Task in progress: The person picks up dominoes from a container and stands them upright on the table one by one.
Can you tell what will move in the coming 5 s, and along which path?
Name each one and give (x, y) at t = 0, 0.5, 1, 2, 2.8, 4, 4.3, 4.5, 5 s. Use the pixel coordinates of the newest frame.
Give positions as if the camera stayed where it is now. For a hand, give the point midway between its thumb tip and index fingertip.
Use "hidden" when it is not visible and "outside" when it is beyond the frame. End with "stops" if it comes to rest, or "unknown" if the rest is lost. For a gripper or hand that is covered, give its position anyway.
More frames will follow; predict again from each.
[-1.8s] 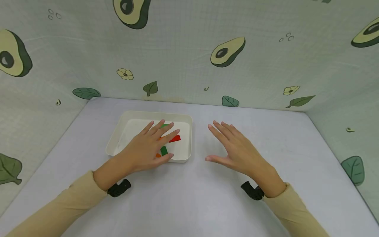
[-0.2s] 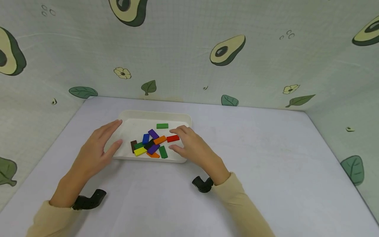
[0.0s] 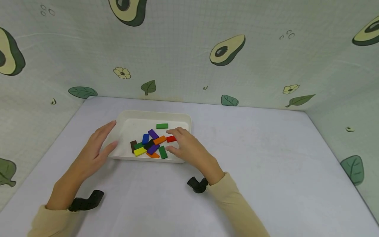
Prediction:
dark green domino: (163, 152) (163, 152) (163, 152) (164, 148) (165, 148) (164, 143) (166, 140) (168, 137) (177, 129)
left hand: (114, 133) (101, 131) (101, 137) (106, 142) stops
right hand: (166, 142) (162, 144) (161, 148) (160, 153) (163, 151) (161, 146) (163, 144) (166, 141) (176, 133)

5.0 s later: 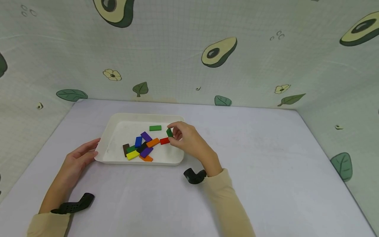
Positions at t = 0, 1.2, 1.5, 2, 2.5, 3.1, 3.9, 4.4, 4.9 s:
dark green domino: (169, 133) (199, 124) (202, 125) (201, 127) (199, 128) stops
right hand: (169, 136) (199, 126) (203, 127) (201, 129) (199, 128) (198, 129) (199, 129) (199, 128) (197, 123)

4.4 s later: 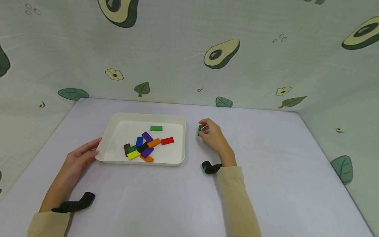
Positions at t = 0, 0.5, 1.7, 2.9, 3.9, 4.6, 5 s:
red domino: (168, 141) (168, 141) (168, 141) (165, 144) (165, 147) (165, 146) (173, 134)
right hand: (200, 129) (199, 124) (166, 141) (163, 147) (162, 149) (162, 147) (171, 136)

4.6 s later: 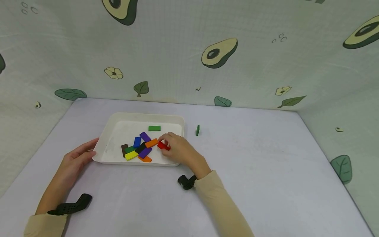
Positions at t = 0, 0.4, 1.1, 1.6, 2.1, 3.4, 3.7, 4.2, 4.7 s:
red domino: (163, 146) (171, 134) (193, 120) (206, 117) (209, 121) (208, 127) stops
right hand: (160, 147) (169, 136) (193, 121) (206, 119) (209, 121) (209, 127) stops

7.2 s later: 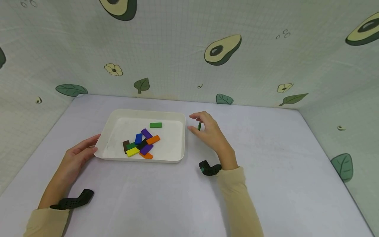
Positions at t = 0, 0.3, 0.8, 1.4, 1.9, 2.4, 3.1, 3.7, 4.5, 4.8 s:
orange domino: (153, 140) (153, 140) (153, 140) (153, 140) (153, 140) (152, 143) (152, 146) (153, 142) (165, 132) (173, 126)
right hand: (190, 123) (178, 129) (163, 139) (154, 146) (150, 144) (148, 146) (148, 148) (149, 145) (162, 134) (171, 128)

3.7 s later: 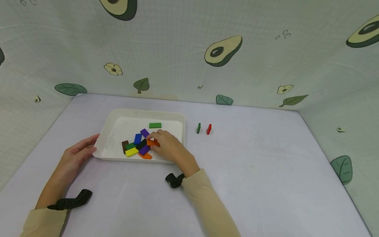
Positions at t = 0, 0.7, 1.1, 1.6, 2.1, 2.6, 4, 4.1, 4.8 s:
orange domino: (152, 143) (165, 133) (173, 126) (187, 119) (203, 115) (215, 114) (219, 126) stops
right hand: (148, 145) (162, 134) (171, 128) (185, 120) (203, 115) (216, 115) (200, 132) (199, 130) (198, 127)

